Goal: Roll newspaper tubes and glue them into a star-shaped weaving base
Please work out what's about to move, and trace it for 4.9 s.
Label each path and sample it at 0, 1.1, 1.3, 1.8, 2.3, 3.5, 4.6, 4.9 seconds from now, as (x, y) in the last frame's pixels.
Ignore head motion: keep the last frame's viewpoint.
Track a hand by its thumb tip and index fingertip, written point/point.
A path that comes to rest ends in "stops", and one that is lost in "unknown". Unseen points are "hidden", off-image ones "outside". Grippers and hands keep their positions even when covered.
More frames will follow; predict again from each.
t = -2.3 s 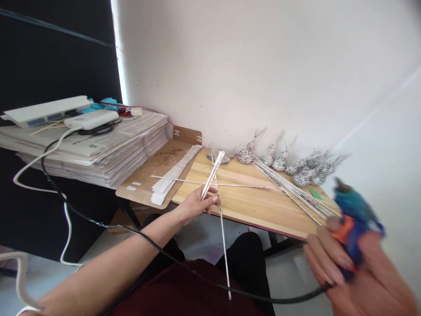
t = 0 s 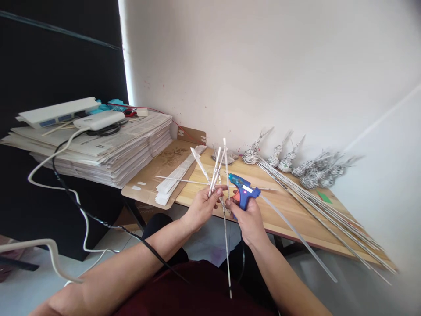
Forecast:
blue hot glue gun: (245, 190) (241, 184) (239, 182) stops
rolled newspaper tube with flat end: (226, 176) (218, 179) stops
rolled newspaper tube: (216, 172) (203, 158) (204, 156) (206, 156) (207, 156) (208, 156) (213, 158) (222, 162)
left hand: (224, 189)/(229, 189) (214, 173)/(214, 173) (214, 173)/(214, 173) (213, 173)/(215, 174) (213, 174)/(215, 174) (213, 174)/(214, 176) (214, 176)/(216, 177) (214, 179)/(218, 180)
right hand: (228, 199)/(234, 197) (238, 187)/(237, 195) (236, 185)/(236, 193) (234, 185)/(238, 190) stops

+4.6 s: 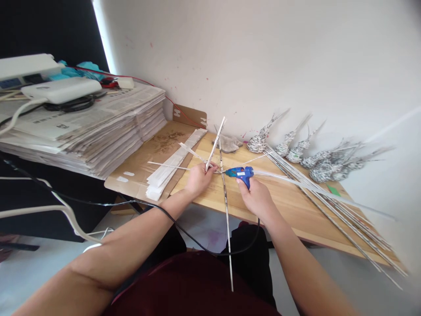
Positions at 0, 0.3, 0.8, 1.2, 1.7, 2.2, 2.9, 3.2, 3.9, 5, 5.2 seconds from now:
blue hot glue gun: (241, 174) (242, 171) (241, 171) (240, 171) (238, 172) (248, 173) (255, 176) (242, 173) (239, 172) (239, 171) (257, 169)
rolled newspaper tube: (215, 145) (226, 151) (236, 211) (199, 216) (233, 164) (224, 161) (214, 151) (212, 159) (207, 173) stops
left hand: (216, 167)/(218, 168) (216, 171)/(220, 172) (210, 194)/(221, 185) (174, 193)/(190, 180) (216, 184)/(218, 182) (214, 182)/(215, 181) (213, 161)/(219, 166) unknown
right hand: (239, 179)/(242, 182) (241, 176)/(243, 183) (240, 177)/(243, 182) (238, 177)/(241, 181) (236, 177)/(238, 180) (244, 177)/(245, 185) (245, 183)/(244, 188) (236, 180)/(239, 189) (235, 179)/(239, 186) (237, 179)/(241, 186) (248, 177)/(250, 183)

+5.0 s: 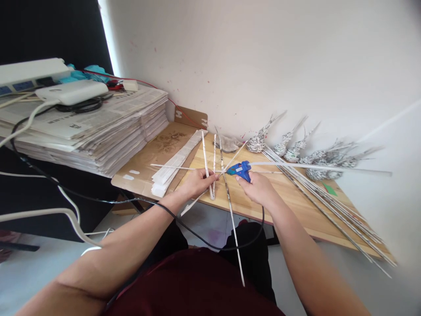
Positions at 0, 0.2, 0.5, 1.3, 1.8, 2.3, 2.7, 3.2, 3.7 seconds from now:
blue hot glue gun: (240, 169) (257, 167) (281, 170) (262, 163) (256, 165) (257, 167) (244, 170) (242, 171) (240, 170)
rolled newspaper tube: (210, 172) (209, 170) (216, 151) (219, 155) (217, 159) (218, 161) stops
left hand: (220, 176)/(216, 180) (219, 173)/(219, 178) (230, 162)/(228, 165) (229, 160)/(229, 159) (224, 159)/(225, 156) (223, 160)/(224, 157) (222, 161)/(223, 158) (222, 161)/(223, 157) (217, 158)/(214, 157)
right hand: (238, 177)/(242, 184) (248, 174)/(251, 180) (266, 173)/(266, 176) (252, 166)/(248, 165) (247, 169)/(245, 169) (247, 171)/(245, 171) (239, 175)/(241, 182) (238, 175)/(240, 184) (236, 174)/(239, 182)

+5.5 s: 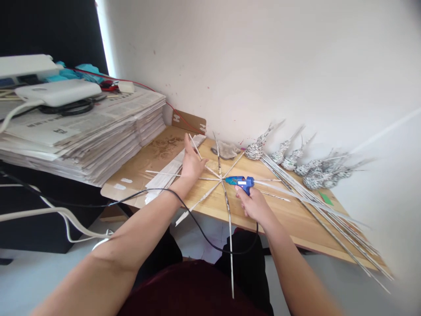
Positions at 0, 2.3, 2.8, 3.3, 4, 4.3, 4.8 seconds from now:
blue hot glue gun: (241, 183) (163, 147) (148, 157) (152, 161) stops
right hand: (236, 187)/(238, 196) (160, 155)/(165, 149) (151, 162)/(156, 154) (205, 183)/(204, 174) (232, 214)/(228, 215) (246, 211)/(241, 208) (241, 205)/(239, 205)

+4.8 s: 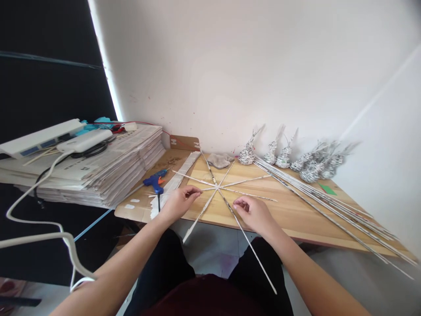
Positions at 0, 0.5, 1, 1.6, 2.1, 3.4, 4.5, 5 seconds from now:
crossed paper tube star base: (217, 187) (217, 187) (218, 183) (231, 195) (235, 202) (231, 193) stops
gray cloth rag: (220, 161) (220, 161) (220, 161) (220, 161) (220, 161) (219, 161) (250, 183) (249, 184)
left hand: (201, 193)/(202, 193) (205, 193)/(207, 187) (204, 191)/(206, 185) (209, 197)/(210, 195) (211, 209)/(218, 201) (220, 190)/(224, 189) (222, 189)/(225, 189) (226, 191)/(225, 192)
right hand: (234, 207)/(234, 207) (225, 200)/(227, 200) (223, 190)/(225, 189) (240, 209)/(242, 209) (246, 221)/(246, 222) (222, 164)/(225, 163) (239, 172)/(247, 177) (238, 188)/(234, 186)

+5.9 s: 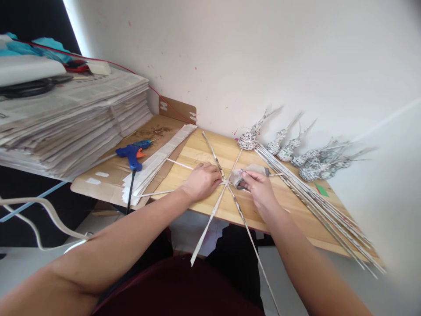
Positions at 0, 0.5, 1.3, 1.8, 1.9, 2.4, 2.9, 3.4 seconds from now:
gray cloth rag: (249, 177) (248, 176) (252, 178) (259, 177) (260, 177) (275, 132) (250, 137) (230, 141)
right hand: (242, 172)/(240, 172) (242, 173)/(240, 173) (243, 179)/(240, 176) (270, 170)/(268, 170) (269, 171)/(268, 170) (286, 118)/(295, 112) unknown

